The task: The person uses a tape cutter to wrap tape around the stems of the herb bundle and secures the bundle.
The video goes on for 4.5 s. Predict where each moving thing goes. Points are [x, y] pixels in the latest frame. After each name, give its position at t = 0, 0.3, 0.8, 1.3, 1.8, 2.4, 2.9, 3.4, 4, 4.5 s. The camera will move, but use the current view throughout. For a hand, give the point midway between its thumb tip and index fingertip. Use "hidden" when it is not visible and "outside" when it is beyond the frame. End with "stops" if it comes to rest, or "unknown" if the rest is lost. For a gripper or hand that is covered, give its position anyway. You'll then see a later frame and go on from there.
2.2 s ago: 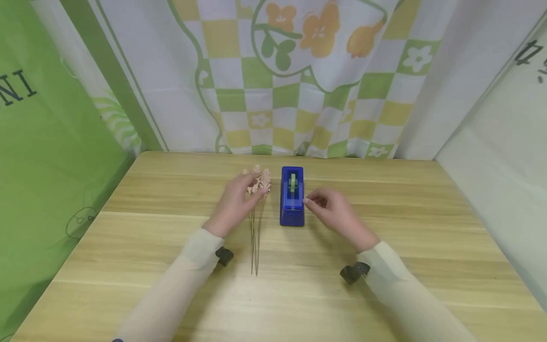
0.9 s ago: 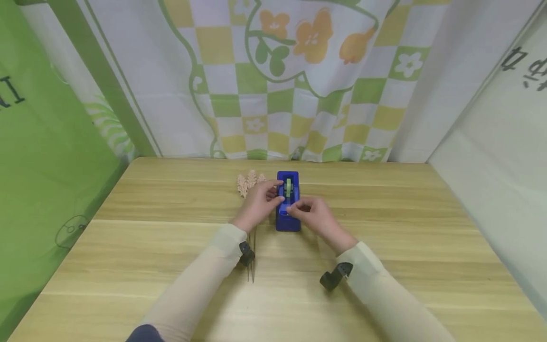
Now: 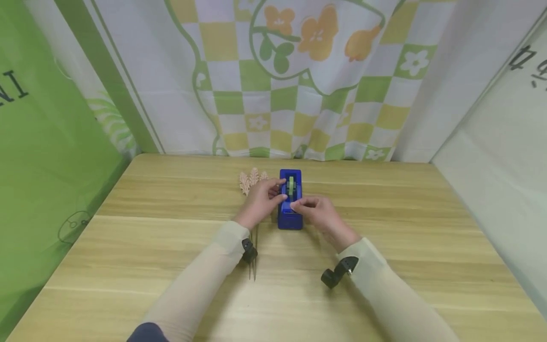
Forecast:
strip of clear tape: [291, 199] [291, 199] [291, 197] [291, 196] [291, 197] [291, 199] [292, 202] [292, 207] [292, 209] [292, 212]
right hand: [294, 206] [296, 204] [295, 203] [294, 203] [294, 204] [295, 208] [295, 213] [295, 219] [295, 224] [295, 229]

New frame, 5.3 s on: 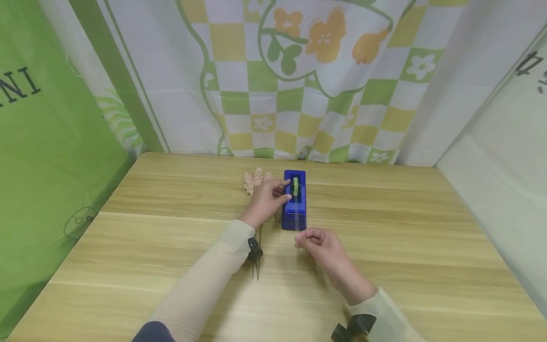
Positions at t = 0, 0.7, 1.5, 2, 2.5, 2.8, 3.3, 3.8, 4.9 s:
bundle of pale pink herb sprigs: [256, 190] [256, 190] [256, 190] [256, 190] [256, 190] [256, 190] [256, 190] [264, 198] [261, 181]
left hand: [294, 188] [294, 188] [294, 187] [294, 187] [293, 186] [274, 187] [263, 225] [268, 227] [256, 208]
right hand: [300, 238] [300, 241] [299, 249] [299, 255] stops

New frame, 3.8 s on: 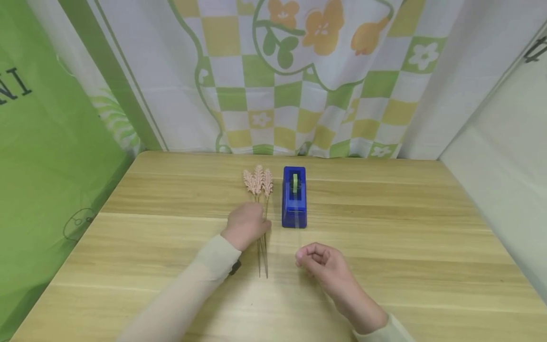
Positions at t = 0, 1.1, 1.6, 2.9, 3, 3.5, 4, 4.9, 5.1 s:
bundle of pale pink herb sprigs: [259, 199] [257, 181] [259, 170] [237, 196] [237, 202] [242, 235] [257, 254] [304, 242] [312, 238]
left hand: [267, 226] [255, 206] [250, 195] [214, 225] [212, 231] [210, 254] [226, 262] [268, 250] [278, 246]

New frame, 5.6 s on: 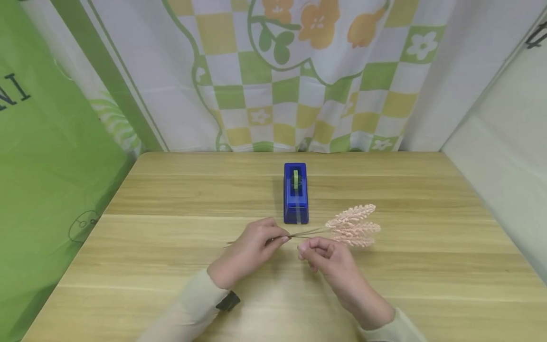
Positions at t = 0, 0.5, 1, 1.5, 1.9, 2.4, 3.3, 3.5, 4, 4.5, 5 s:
right hand: [303, 249] [302, 250] [301, 249] [304, 249] [303, 246] [303, 244] [296, 259] [298, 262] [302, 231] [302, 233] [304, 236]

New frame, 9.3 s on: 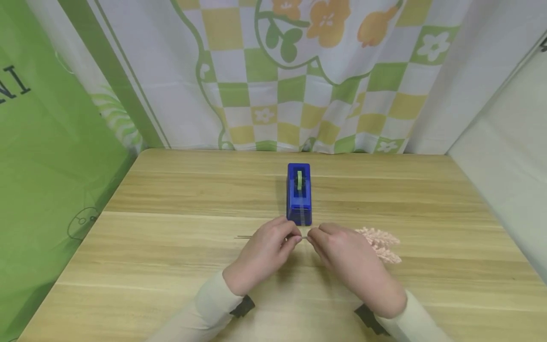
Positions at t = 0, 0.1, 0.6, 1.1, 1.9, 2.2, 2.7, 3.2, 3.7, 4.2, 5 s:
right hand: [315, 241] [315, 242] [313, 240] [314, 239] [314, 238] [313, 237] [313, 235] [312, 235] [312, 233] stops

